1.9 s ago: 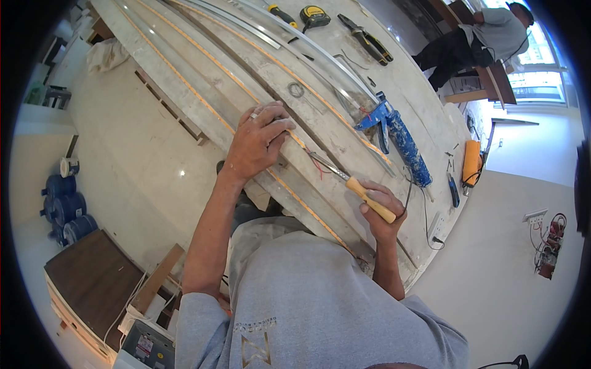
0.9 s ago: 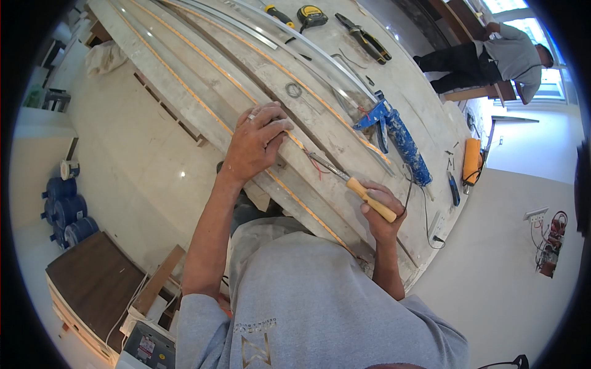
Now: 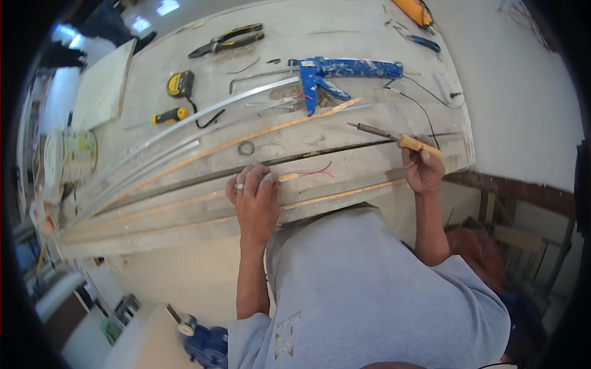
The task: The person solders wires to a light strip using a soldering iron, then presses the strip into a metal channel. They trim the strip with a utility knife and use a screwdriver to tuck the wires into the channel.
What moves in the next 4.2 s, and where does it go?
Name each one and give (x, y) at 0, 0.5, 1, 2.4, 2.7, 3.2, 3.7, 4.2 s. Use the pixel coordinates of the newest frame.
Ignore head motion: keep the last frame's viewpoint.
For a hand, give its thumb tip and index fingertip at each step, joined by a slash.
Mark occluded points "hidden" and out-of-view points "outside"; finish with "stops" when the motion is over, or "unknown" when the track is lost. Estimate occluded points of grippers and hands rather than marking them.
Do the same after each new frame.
wooden-handled soldering iron: (403, 140) (409, 158) (386, 152) (378, 115) (379, 116) (372, 125) (367, 133) (348, 135)
orange LED light strip with red lead: (185, 202) (174, 217) (183, 201) (204, 210) stops
short black wire: (321, 170) (321, 170) (321, 170) hidden (313, 215) (330, 204) (306, 189) (298, 179)
left hand: (274, 182)/(274, 175) (264, 192)/(265, 185) (266, 177)/(267, 170) (307, 220)/(304, 215) (313, 214)/(304, 211) (319, 195)/(318, 190) (306, 185)/(308, 186) (299, 176)/(306, 178)
right hand: (426, 154)/(420, 134) (427, 177)/(427, 158) (412, 156)/(404, 142) (401, 106)/(386, 96) (404, 108)/(384, 98) (399, 115)/(378, 106) (393, 126)/(373, 114) (372, 127)/(355, 114)

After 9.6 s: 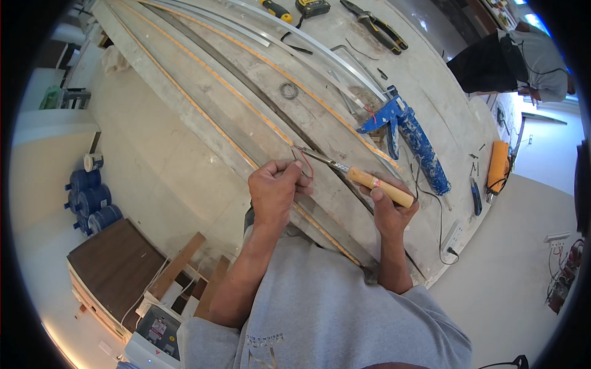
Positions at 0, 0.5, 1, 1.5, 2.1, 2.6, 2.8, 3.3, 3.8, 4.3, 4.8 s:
right hand: (375, 187)/(376, 172) (369, 189)/(373, 174) (368, 188)/(372, 172) (367, 188)/(371, 172) (369, 188)/(373, 172) (366, 189)/(370, 172) stops

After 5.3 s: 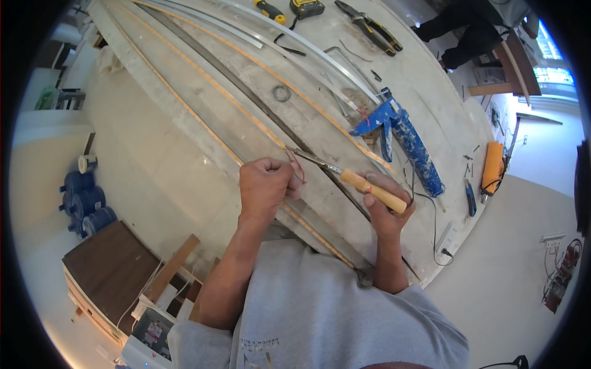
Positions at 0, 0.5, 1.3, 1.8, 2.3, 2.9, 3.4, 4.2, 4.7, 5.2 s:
wooden-handled soldering iron: (347, 175) (342, 178) (342, 178) (359, 173) (369, 167) (367, 166) (366, 167) stops
right hand: (363, 192)/(369, 175) (358, 195)/(364, 177) (358, 195)/(363, 177) (380, 192)/(380, 169) (394, 184)/(388, 164) (390, 185)/(387, 165) (389, 185)/(386, 165) stops

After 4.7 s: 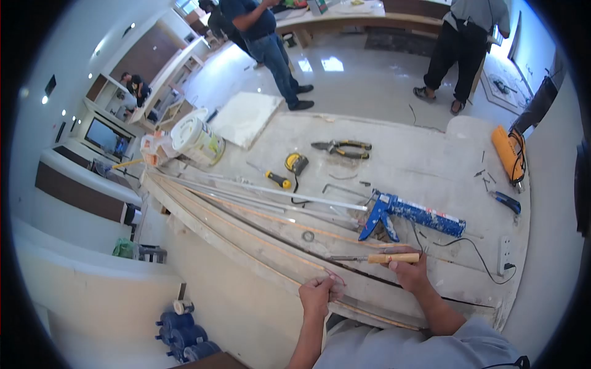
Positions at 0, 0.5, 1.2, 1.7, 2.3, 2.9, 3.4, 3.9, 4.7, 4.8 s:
wooden-handled soldering iron: (372, 258) (372, 260) (372, 258) (372, 258) (372, 258) (371, 259) (370, 261) (407, 257) (421, 262) (421, 262)
orange LED light strip with red lead: (242, 230) (242, 230) (242, 230) (242, 230) (242, 230) (242, 230) (242, 230) (235, 238) (191, 226) (181, 220)
short black wire: (331, 275) (331, 276) (331, 274) (330, 275) (330, 274) (331, 275) (333, 278) (333, 278) (294, 275) (282, 274)
left hand: (333, 274)/(334, 278) (333, 274)/(333, 279) (332, 273)/(334, 277) (332, 272)/(334, 277) (332, 272)/(333, 277) (332, 274)/(334, 278) (309, 285)/(306, 275) (305, 265)/(310, 260) (253, 245)/(255, 243) (240, 241)/(241, 239)
right hand: (392, 262)/(388, 250) (390, 263)/(386, 250) (390, 262)/(385, 248) (391, 262)/(386, 248) (392, 262)/(386, 248) (392, 263)/(386, 249) (389, 264)/(385, 249) (429, 261)/(424, 254) (437, 273)/(435, 264) (436, 272)/(434, 263)

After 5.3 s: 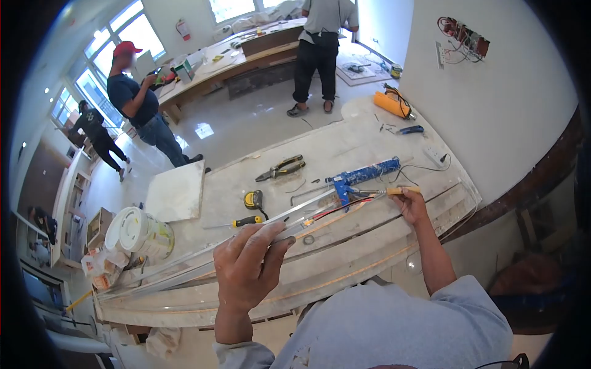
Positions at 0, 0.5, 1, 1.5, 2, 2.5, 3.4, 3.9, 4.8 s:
wooden-handled soldering iron: (391, 191) (392, 192) (394, 191) (394, 190) (406, 190) (401, 206) (343, 155) (331, 155) (341, 149)
orange LED light strip with red lead: (196, 273) (188, 286) (184, 293) (180, 292) (191, 268) (258, 259) (268, 253) (281, 235) (280, 240)
short black wire: (336, 207) (325, 194) (321, 174) (319, 171) (327, 167) (362, 217) (372, 232) (366, 223) (374, 224)
left hand: (286, 237)/(279, 222) (277, 230)/(274, 219) (272, 226)/(270, 211) (273, 223)/(268, 207) (283, 212)/(277, 200) (325, 230)/(317, 226) (335, 243)/(330, 237) (335, 235)/(332, 227) (340, 235)/(334, 228)
right hand: (404, 187)/(398, 185) (403, 187)/(399, 185) (405, 187)/(399, 185) (405, 187)/(399, 185) (420, 191)/(413, 181) (413, 200)/(407, 201) (340, 143)/(345, 148) (322, 145)/(332, 153) (371, 235)/(364, 223)

